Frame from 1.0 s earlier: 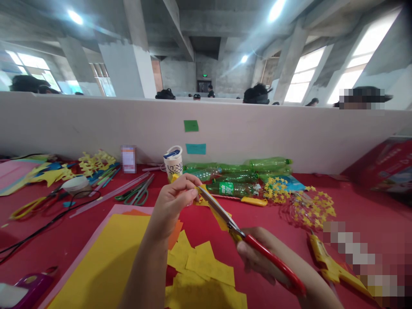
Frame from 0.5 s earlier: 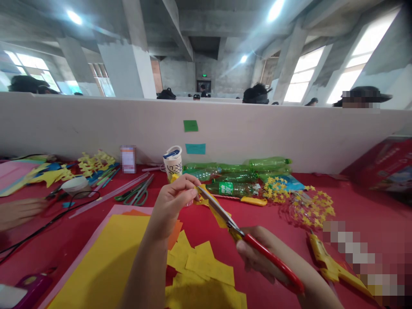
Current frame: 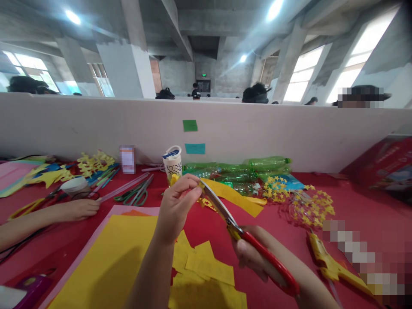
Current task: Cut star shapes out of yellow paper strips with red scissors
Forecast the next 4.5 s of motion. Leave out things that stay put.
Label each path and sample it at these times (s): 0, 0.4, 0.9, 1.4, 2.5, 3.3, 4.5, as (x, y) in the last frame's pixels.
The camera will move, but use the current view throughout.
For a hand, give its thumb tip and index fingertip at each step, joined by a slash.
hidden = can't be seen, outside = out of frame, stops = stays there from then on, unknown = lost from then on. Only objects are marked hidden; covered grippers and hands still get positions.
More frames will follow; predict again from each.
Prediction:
red-handled scissors: (241, 233) (241, 232) (240, 234) (267, 211) (281, 196) (286, 193) (242, 224)
yellow paper strip with star outlines: (232, 195) (229, 191) (226, 189) (231, 199) (277, 221) (266, 220) (207, 192)
small yellow paper star: hidden hidden hidden (212, 187) (252, 236) (253, 235) hidden
left hand: (198, 187)/(199, 199) (200, 187)/(199, 201) (199, 187)/(197, 200) (210, 189)/(211, 203) (249, 233)/(243, 244) (253, 212)/(257, 218) (208, 180)/(208, 187)
right hand: (236, 241)/(247, 257) (235, 238)/(246, 258) (225, 238)/(242, 257) (245, 220)/(257, 229) (279, 209)/(290, 212) (279, 206)/(292, 213) (231, 233)/(246, 242)

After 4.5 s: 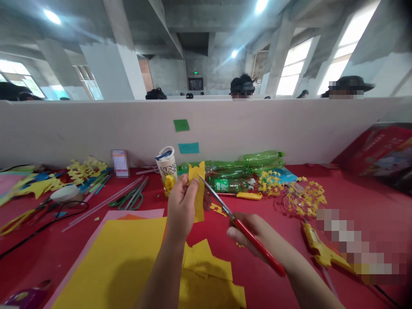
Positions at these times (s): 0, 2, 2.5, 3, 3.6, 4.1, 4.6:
yellow paper strip with star outlines: (198, 191) (199, 200) (201, 201) (210, 197) (220, 191) stops
left hand: (198, 180)/(199, 186) (196, 183)/(195, 196) (196, 182)/(199, 187) unknown
right hand: (224, 231)/(239, 238) (220, 229)/(235, 247) (221, 228)/(238, 246) (226, 229)/(244, 245) (235, 231)/(246, 248) (223, 229)/(234, 250) (219, 231)/(239, 249)

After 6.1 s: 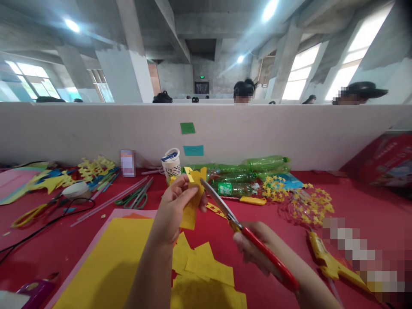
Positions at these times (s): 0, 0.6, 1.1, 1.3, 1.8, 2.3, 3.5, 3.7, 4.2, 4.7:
red-handled scissors: (241, 229) (240, 230) (240, 229) (240, 230) (240, 233) (241, 233) (240, 231) (240, 231) (243, 231) (249, 230)
yellow paper strip with star outlines: (192, 199) (194, 189) (194, 190) (192, 191) (191, 195) (191, 194) (204, 213) (204, 213) (202, 214) (189, 205)
left hand: (199, 185)/(199, 187) (197, 184)/(199, 191) (197, 187)/(198, 196) (195, 187)/(195, 199) (193, 192)/(190, 205) (193, 191)/(192, 204) (204, 191)/(204, 200) (202, 191)/(203, 199) (204, 190)/(205, 193) unknown
right hand: (229, 232)/(245, 252) (231, 239)/(244, 252) (229, 237)/(244, 255) (228, 237)/(245, 253) (227, 241)/(246, 255) (229, 241)/(246, 253) (235, 239)/(247, 256) (235, 235)/(243, 254) (232, 235)/(246, 253) (243, 232)/(248, 259)

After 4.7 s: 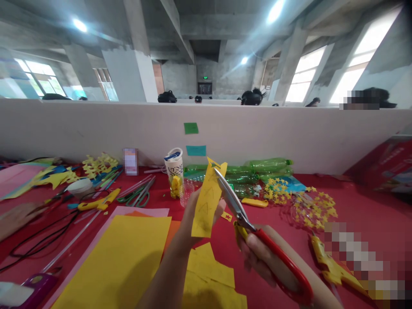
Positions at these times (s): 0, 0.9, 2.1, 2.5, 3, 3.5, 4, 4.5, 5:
red-handled scissors: (252, 232) (245, 233) (243, 235) (244, 236) (245, 237) (244, 237) (245, 237) (246, 237) (245, 233)
yellow paper strip with star outlines: (193, 205) (173, 190) (174, 185) (175, 184) (176, 185) (177, 185) (177, 185) (177, 185) (186, 199)
right hand: (246, 233)/(251, 260) (235, 242)/(252, 253) (234, 246)/(247, 258) (237, 248)/(249, 261) (237, 242)/(247, 260) (234, 243)/(247, 262) (234, 244)/(251, 261) (235, 245)/(252, 262) (239, 241)/(244, 260)

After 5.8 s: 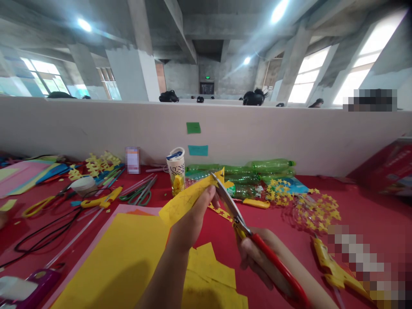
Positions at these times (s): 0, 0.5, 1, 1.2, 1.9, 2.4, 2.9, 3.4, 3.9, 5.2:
yellow paper strip with star outlines: (189, 197) (181, 167) (186, 167) (186, 168) (206, 161) (206, 164) (208, 163) (208, 164) (207, 164) (187, 167)
left hand: (211, 184)/(216, 207) (197, 181)/(201, 180) (199, 182)/(203, 187) (199, 182)/(203, 187) (199, 182)/(200, 193) (200, 183)/(200, 194) (200, 184)/(200, 195) (200, 183)/(200, 195) (200, 184)/(200, 196) (205, 187)/(210, 191)
right hand: (241, 236)/(247, 261) (238, 240)/(252, 259) (237, 244)/(249, 264) (236, 240)/(249, 261) (239, 248)/(251, 261) (240, 244)/(251, 263) (241, 248)/(253, 264) (236, 244)/(249, 265) (236, 244)/(249, 265) (242, 238)/(243, 264)

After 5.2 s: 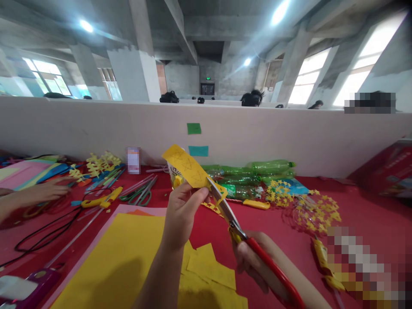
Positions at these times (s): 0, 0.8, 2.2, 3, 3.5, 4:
yellow paper strip with star outlines: (188, 167) (205, 163) (197, 169) (204, 179) (209, 170) (222, 175)
left hand: (205, 187)/(210, 192) (197, 184)/(199, 191) (201, 191)/(202, 203) (200, 204)/(205, 206) (202, 194)/(204, 207) (200, 186)/(203, 193)
right hand: (242, 239)/(243, 265) (231, 248)/(250, 263) (238, 249)/(251, 263) (241, 253)/(258, 263) (234, 245)/(251, 256) (234, 240)/(250, 256)

